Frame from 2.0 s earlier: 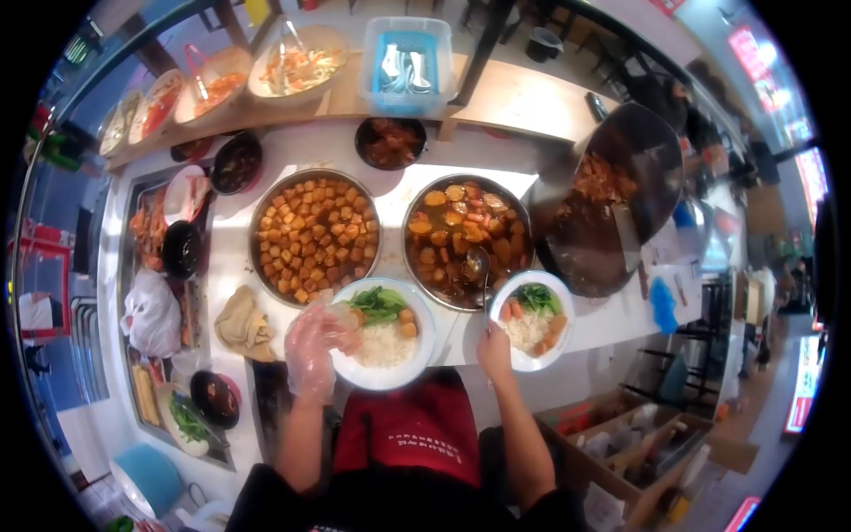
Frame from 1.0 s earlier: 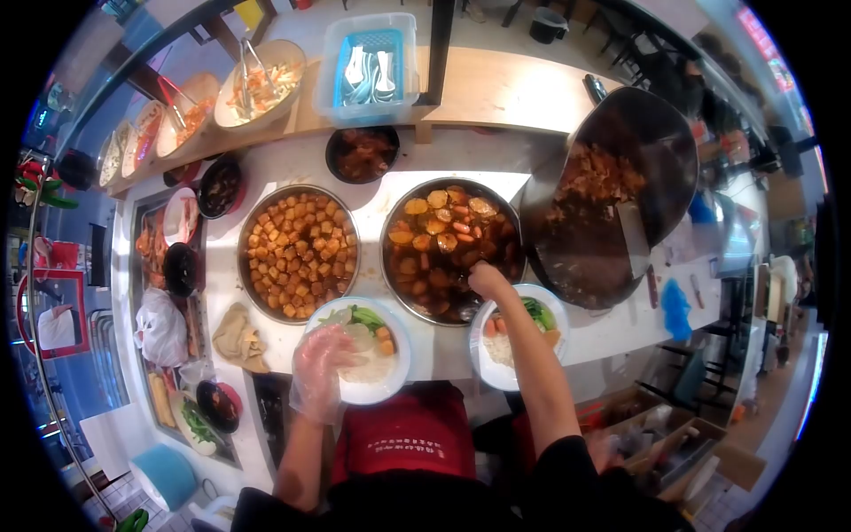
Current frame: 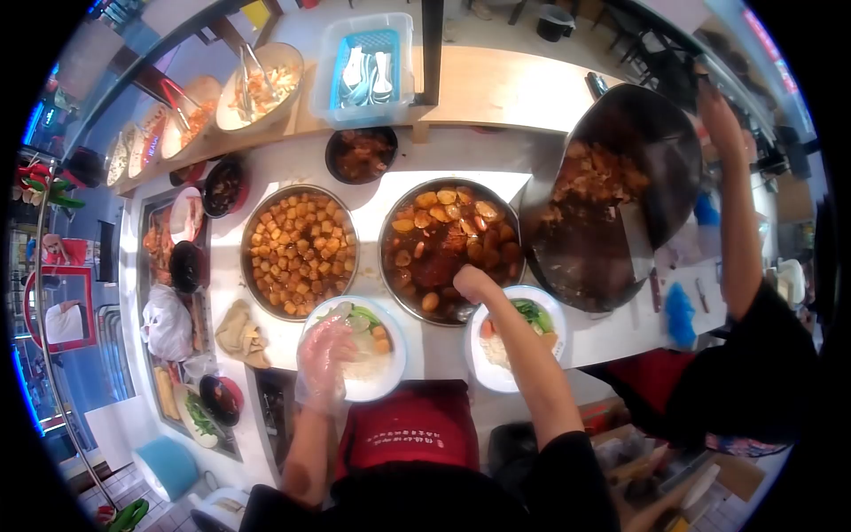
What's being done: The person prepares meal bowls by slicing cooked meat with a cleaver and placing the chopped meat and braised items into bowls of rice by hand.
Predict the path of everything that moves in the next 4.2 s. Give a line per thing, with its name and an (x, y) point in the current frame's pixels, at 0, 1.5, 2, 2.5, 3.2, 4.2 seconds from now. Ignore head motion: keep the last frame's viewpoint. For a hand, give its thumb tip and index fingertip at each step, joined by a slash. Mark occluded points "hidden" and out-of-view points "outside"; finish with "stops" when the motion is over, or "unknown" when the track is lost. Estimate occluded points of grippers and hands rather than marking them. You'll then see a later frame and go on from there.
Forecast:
long-handled metal ladle: hidden (456, 270) (463, 286) (461, 287) (464, 293) hidden
large braised pork hock: (439, 262) (439, 243) (456, 237) (455, 239) (464, 240) hidden
left hand: (336, 335)/(340, 318) (354, 308)/(357, 294) (451, 257)/(436, 230) (456, 255)/(445, 226) (463, 264)/(450, 219) (459, 253)/(440, 238)
right hand: (459, 285)/(461, 290) (459, 278)/(460, 281) (466, 293)/(466, 301) (468, 304)/(462, 314) (473, 314)/(472, 323) (481, 304)/(488, 305)

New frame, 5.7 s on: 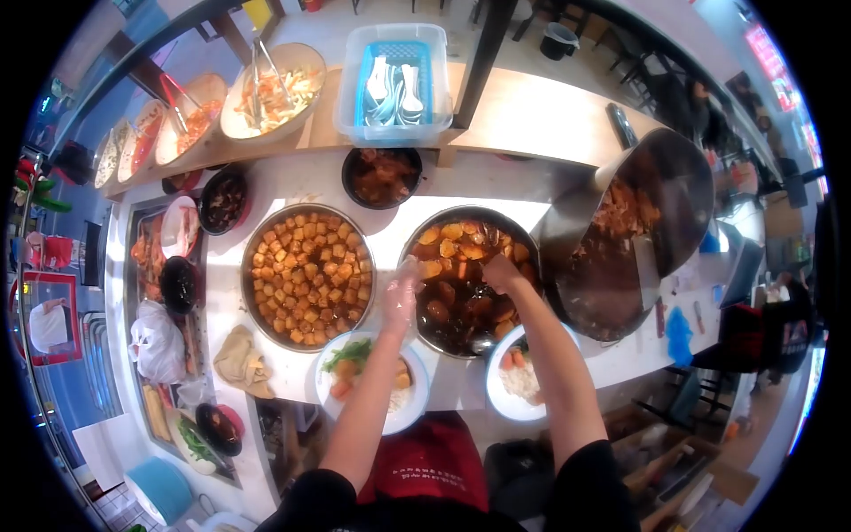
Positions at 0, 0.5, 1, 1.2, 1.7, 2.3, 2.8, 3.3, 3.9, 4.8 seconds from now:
long-handled metal ladle: (484, 263) (493, 274) (470, 281) (471, 282) (486, 287) (465, 286) (489, 293) (490, 299) (489, 307) (481, 317)
large braised pork hock: hidden hidden hidden hidden (438, 267) (431, 280) (442, 283) (446, 280) (457, 279) (469, 267)
left hand: (409, 271)/(420, 266) (415, 275)/(417, 257) (409, 269)/(412, 265) (412, 272)/(410, 265) (438, 265)/(423, 259) (416, 274)/(410, 264) (436, 268)/(420, 256) (415, 257)/(416, 256) (449, 257)/(429, 264) (467, 255)/(438, 260)
right hand: (486, 274)/(488, 276) (507, 286)/(507, 294) (479, 285)/(483, 290) (481, 288)/(484, 297) (501, 295)/(503, 302) (486, 295)/(487, 301) (502, 298)/(506, 307) (508, 309)/(511, 320) (498, 316)/(500, 325) (485, 332)/(486, 342)

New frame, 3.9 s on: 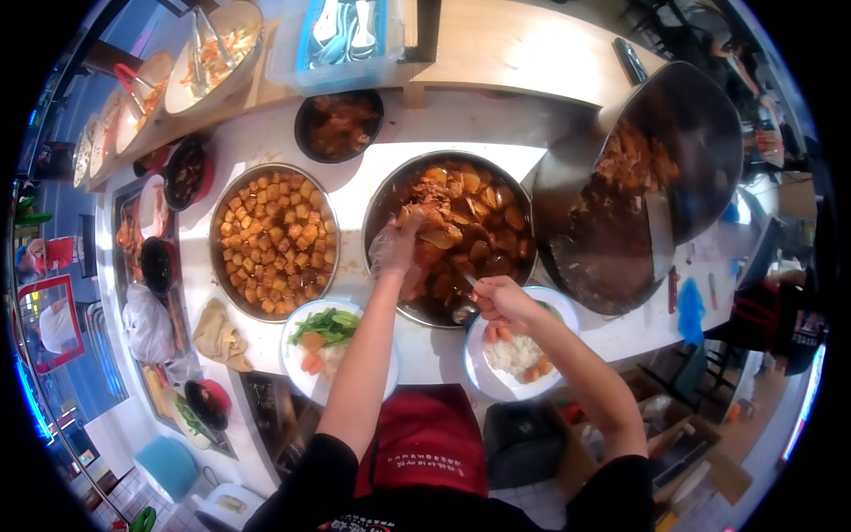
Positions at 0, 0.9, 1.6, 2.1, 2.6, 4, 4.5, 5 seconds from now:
long-handled metal ladle: (465, 274) (451, 288) (449, 296) (443, 313) (499, 383) (693, 265) (689, 299) (665, 320)
large braised pork hock: (428, 239) (436, 224) (440, 222) (443, 232) (515, 237) (647, 223) (636, 216) (631, 226)
left hand: (419, 214)/(401, 221) (437, 212)/(406, 217) (450, 204)/(418, 205) (452, 217)/(414, 211) (542, 262)/(481, 232) (653, 203)/(631, 197) (648, 191)/(630, 196) (566, 208)/(611, 205)
right hand: (476, 285)/(478, 297) (457, 306)/(458, 319) (451, 315)/(453, 329) (443, 338)/(441, 353) (499, 411)/(492, 436) (701, 276)/(698, 285) (706, 313)/(707, 321) (680, 350)/(681, 361)

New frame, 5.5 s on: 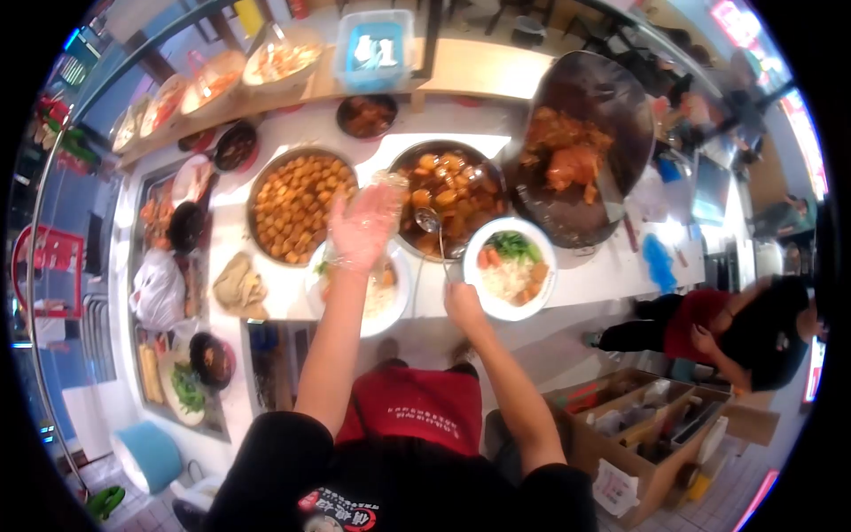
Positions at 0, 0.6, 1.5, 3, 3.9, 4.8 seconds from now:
long-handled metal ladle: (440, 246) (441, 290) stops
left hand: (339, 195)/(375, 184) (373, 240)/(417, 238) (469, 261)/(507, 254) (357, 252)/(385, 217) (559, 157)/(575, 160) (615, 176)/(615, 167)
right hand: (448, 290)/(450, 296) (465, 360)/(468, 355) (576, 502)/(556, 485) (679, 446)/(670, 442) (655, 285)/(649, 286) (647, 237)/(643, 236)

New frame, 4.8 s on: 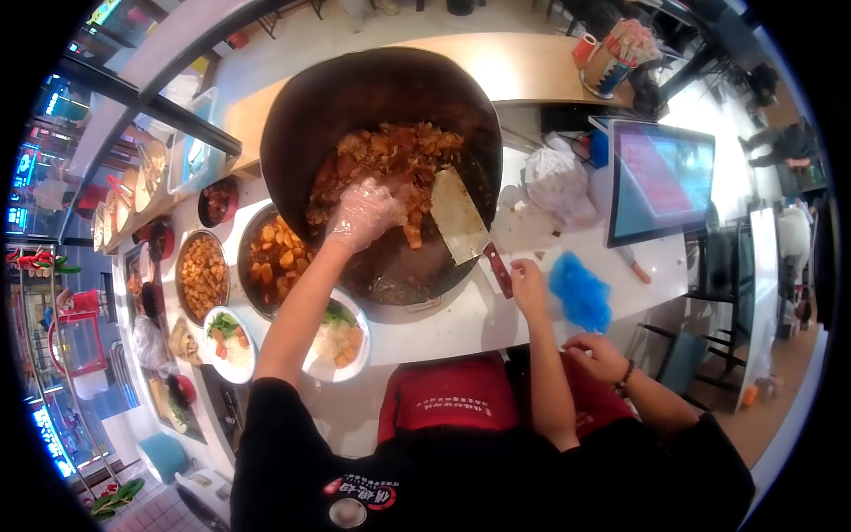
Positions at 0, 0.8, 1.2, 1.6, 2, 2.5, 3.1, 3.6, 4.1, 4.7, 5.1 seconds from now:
large braised pork hock: (388, 203) (388, 203) (373, 207) (388, 214) (406, 233) (412, 233) (417, 225) (382, 223) (373, 228) stops
cleaver with red-brown handle: (461, 219) (460, 218) (445, 222) (454, 253) (453, 246) (438, 252) (446, 217) (396, 259) (435, 198) (425, 258) (430, 245)
left hand: (394, 216)/(392, 201) (276, 259)/(271, 262) (348, 224)/(330, 192) (381, 219)/(366, 213) (371, 227)/(377, 239) (373, 219)/(374, 218) (402, 239)/(347, 206) (353, 227)/(337, 173) (340, 239)/(309, 222) (335, 215)/(325, 203) (369, 178)/(364, 169)
right hand: (515, 271)/(514, 268) (498, 274)/(508, 269) (469, 255)/(467, 272) (474, 298)/(478, 312) (466, 297)/(474, 312) (462, 308)/(469, 321) (472, 275)/(477, 291) (424, 309)/(430, 322) (478, 254)/(492, 258) (460, 310)/(474, 316) (449, 298)/(456, 307)

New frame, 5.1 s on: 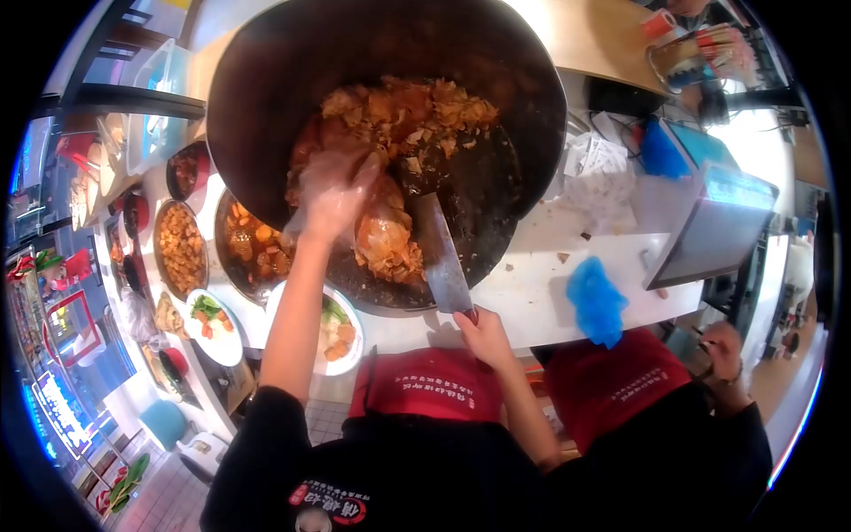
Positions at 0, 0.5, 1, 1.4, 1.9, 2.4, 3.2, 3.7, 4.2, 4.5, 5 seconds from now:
large braised pork hock: (374, 222) (368, 236) (366, 242) (360, 232) (352, 224) (354, 230) (353, 229) (345, 216) (342, 228) (340, 238) (346, 242)
cleaver with red-brown handle: (440, 255) (428, 260) (434, 261) (405, 245) (387, 227) (399, 226) (398, 213) (364, 217) (421, 194) (436, 230) (446, 275)
slab of braised pork: hidden hidden hidden hidden hidden hidden (367, 185) (371, 188) (408, 182) (424, 197) (416, 200)
left hand: (364, 171)/(357, 155) (342, 226)/(341, 212) (338, 243)/(340, 226) (343, 224)/(311, 191) (352, 221)/(322, 188) (359, 222)/(319, 189) (366, 230)/(305, 196) (349, 215)/(303, 182) (355, 250)/(302, 219) (421, 272)/(354, 249) (368, 254)/(312, 236)
right hand: (457, 317)/(463, 323) (449, 319)/(454, 320) (460, 323)/(471, 325) (459, 307)/(476, 307) (435, 283)/(453, 284) (458, 271)/(478, 272) (459, 244)/(476, 241) (421, 255)/(440, 251) (450, 253)/(465, 253) (458, 291)/(471, 292) (448, 337)/(454, 346)

